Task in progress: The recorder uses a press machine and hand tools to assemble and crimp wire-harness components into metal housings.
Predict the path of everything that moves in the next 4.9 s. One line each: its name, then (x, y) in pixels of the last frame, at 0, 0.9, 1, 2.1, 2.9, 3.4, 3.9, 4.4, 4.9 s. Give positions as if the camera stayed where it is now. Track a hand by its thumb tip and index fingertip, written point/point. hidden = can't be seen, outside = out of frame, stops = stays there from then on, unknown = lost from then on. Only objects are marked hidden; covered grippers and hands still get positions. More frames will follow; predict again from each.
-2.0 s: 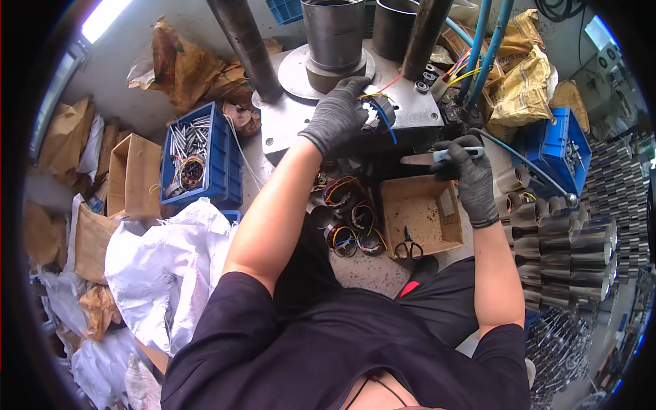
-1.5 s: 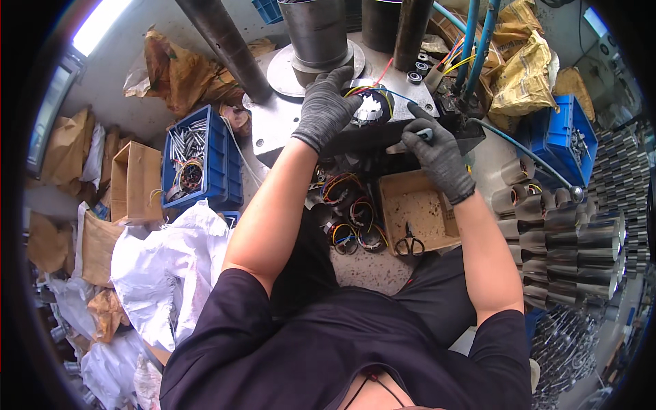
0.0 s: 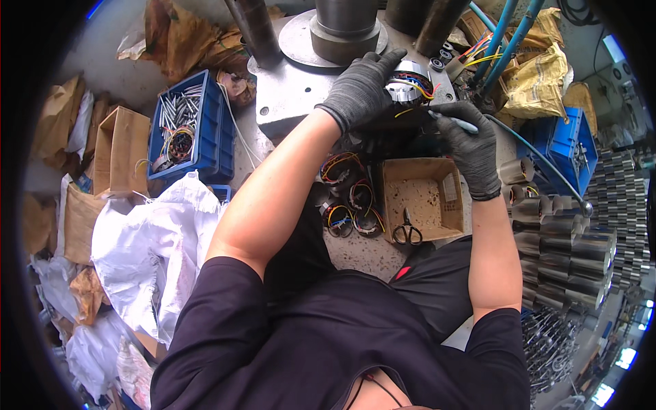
motor stator ring with colored wires: (407, 86) (408, 82) (408, 82) (405, 83) (412, 84) (402, 77) (398, 74) (403, 78) (403, 80)
knife with light blue handle: (439, 118) (444, 115) (442, 114) (438, 94) hidden hidden (447, 104) (441, 110) (441, 117)
left hand: (396, 94)/(399, 50) (406, 102)/(399, 49) (405, 102)/(399, 49) (404, 108)/(400, 56) (406, 50)/(449, 91) (415, 103)/(396, 43) (403, 99)/(383, 45) (408, 85)/(401, 54) (406, 105)/(394, 49)
right hand: (441, 122)/(440, 113) (445, 116)/(445, 110) (446, 115)/(446, 109) (431, 91)/(436, 90) (429, 77)/(433, 76) (431, 84)/(434, 87) (446, 104)/(446, 99) (431, 113)/(433, 104) (434, 123)/(434, 107)

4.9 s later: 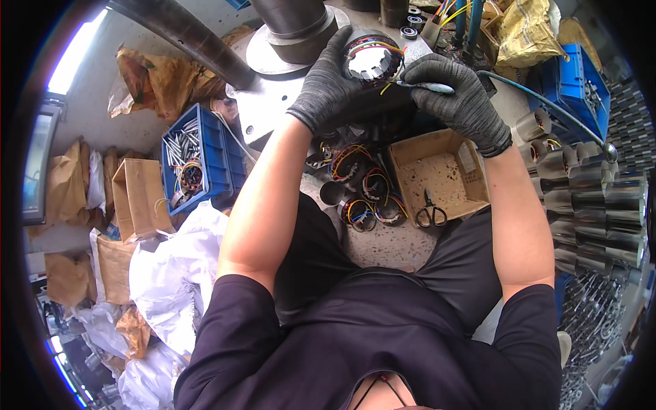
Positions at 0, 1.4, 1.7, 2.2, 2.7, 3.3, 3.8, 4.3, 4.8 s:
motor stator ring with colored wires: (372, 59) (385, 61) stops
knife with light blue handle: (418, 86) (428, 89) (427, 74) (448, 89) (468, 68) (429, 69) (407, 49) (406, 47) (418, 61)
left hand: (383, 85)/(352, 31) (370, 74)/(369, 33) (369, 74)/(374, 33) (367, 69)/(372, 29) (368, 76)/(366, 35) (370, 72)/(377, 33) (361, 72)/(375, 35) (370, 77)/(375, 34) (371, 76)/(370, 29)
right hand: (413, 95)/(408, 78) (435, 89)/(428, 79) (433, 80)/(428, 70) (450, 80)/(447, 78) (487, 57)/(484, 54) (431, 59)/(432, 61) (395, 50)/(400, 45) (401, 48)/(405, 49) (416, 54)/(415, 53)

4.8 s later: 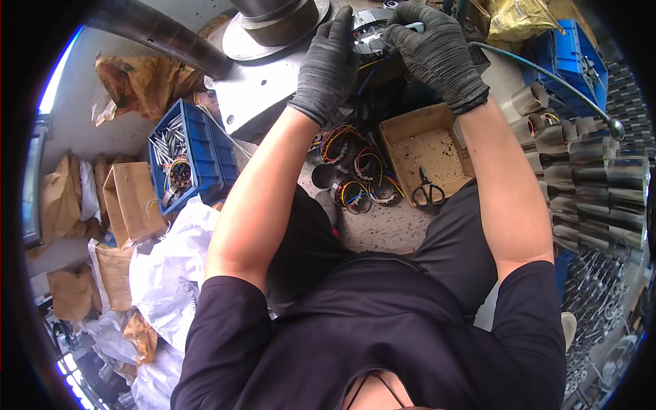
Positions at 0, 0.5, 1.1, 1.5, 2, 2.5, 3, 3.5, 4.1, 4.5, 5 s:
motor stator ring with colored wires: (371, 34) (371, 32) (364, 28) (368, 23) (367, 29) (345, 33) (348, 34) (337, 32) (339, 35) (339, 35) (342, 44)
knife with light blue handle: (402, 30) (407, 33) (418, 52) (402, 24) (398, 32) (418, 65) (423, 48) (421, 42) (451, 47) (416, 89) (365, 39)
left hand: (352, 50)/(347, 1) (350, 50)/(340, 4) (347, 45)/(327, 2) (351, 45)/outside (348, 44)/outside (351, 47)/(322, 1) (338, 47)/(330, 11) (350, 48)/(344, 23) (352, 93)/(348, 78) (324, 55)/(303, 10) (338, 60)/(337, 14)
right hand: (399, 23)/(398, 22) (397, 31)/(396, 25) (420, 49)/(420, 44) (396, 26)/(397, 20) (401, 15)/(400, 17) (419, 77)/(413, 63) (454, 39)/(440, 33) (457, 35)/(443, 26) (475, 42)/(467, 32) (417, 80)/(412, 74) (363, 31)/(366, 26)

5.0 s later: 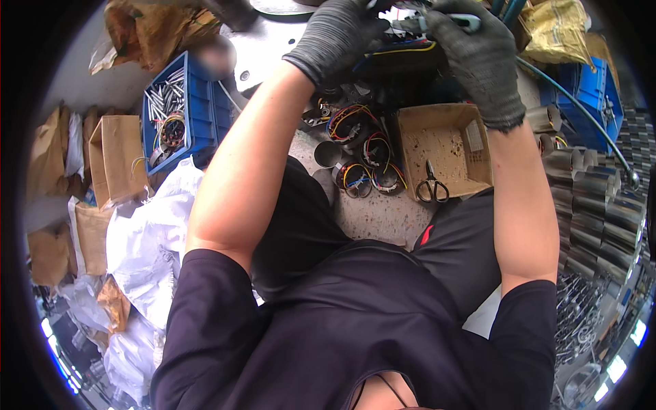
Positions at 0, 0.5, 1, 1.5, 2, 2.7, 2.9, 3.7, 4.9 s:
motor stator ring with colored wires: (395, 20) (396, 26) (399, 17) (390, 19) (388, 18) (412, 25) (421, 23) (421, 14) (413, 13)
knife with light blue handle: (428, 23) (429, 25) (469, 36) (493, 61) (504, 69) (471, 49) (457, 35) (474, 35) (444, 13)
left hand: (389, 36)/outside outside (403, 39)/outside (368, 22)/outside (369, 13)/outside (387, 31)/outside (391, 29)/outside (390, 22)/outside (386, 27)/outside
right hand: (431, 14)/(432, 10) (436, 11)/(436, 13) (489, 39)/(479, 26) (513, 66)/(505, 52) (522, 75)/(511, 59) (466, 53)/(471, 44) (448, 37)/(456, 28) (476, 32)/(474, 27) (441, 9)/(441, 4)

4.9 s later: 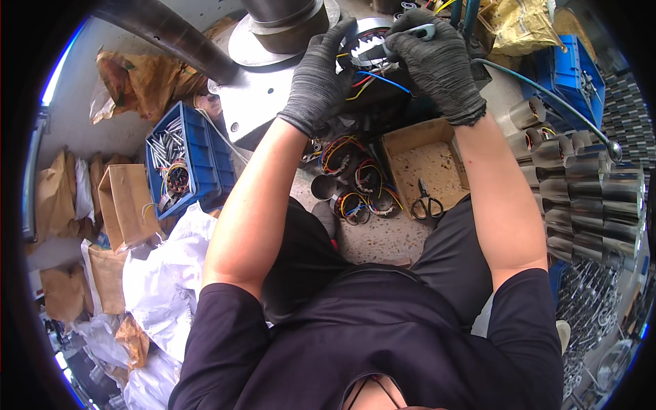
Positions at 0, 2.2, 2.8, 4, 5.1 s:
knife with light blue handle: (396, 40) (414, 40) (431, 63) (408, 70) (399, 70)
left hand: (350, 64)/(352, 23) (350, 68)/(363, 20) (346, 60)/(358, 22) (346, 73)/(345, 24) (362, 88)/(341, 22)
right hand: (392, 37)/(392, 32) (409, 36)/(408, 39) (433, 61)/(424, 54) (407, 81)/(400, 67) (398, 80)/(389, 66)

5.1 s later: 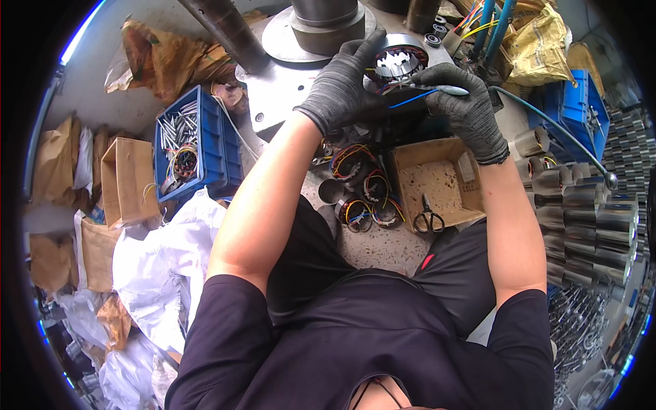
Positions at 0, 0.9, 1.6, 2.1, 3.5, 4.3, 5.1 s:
motor stator ring with colored wires: (399, 60) (393, 51) (389, 51) (404, 66) (396, 65) (376, 55) (389, 60)
knife with light blue handle: (428, 88) (442, 98) (447, 102) (444, 80) (454, 97) (464, 112) (447, 95)
left hand: (390, 99)/(380, 35) (372, 58)/(370, 22) (368, 63)/(363, 28) (373, 71)/(394, 43) (383, 76)/(381, 33) (355, 52)/(350, 36) (394, 54)/(388, 42)
right hand: (426, 98)/(420, 83) (443, 109)/(442, 94) (453, 111)/(450, 96) (441, 80)/(444, 77) (445, 95)/(447, 85) (465, 112)/(465, 105) (446, 96)/(447, 90)

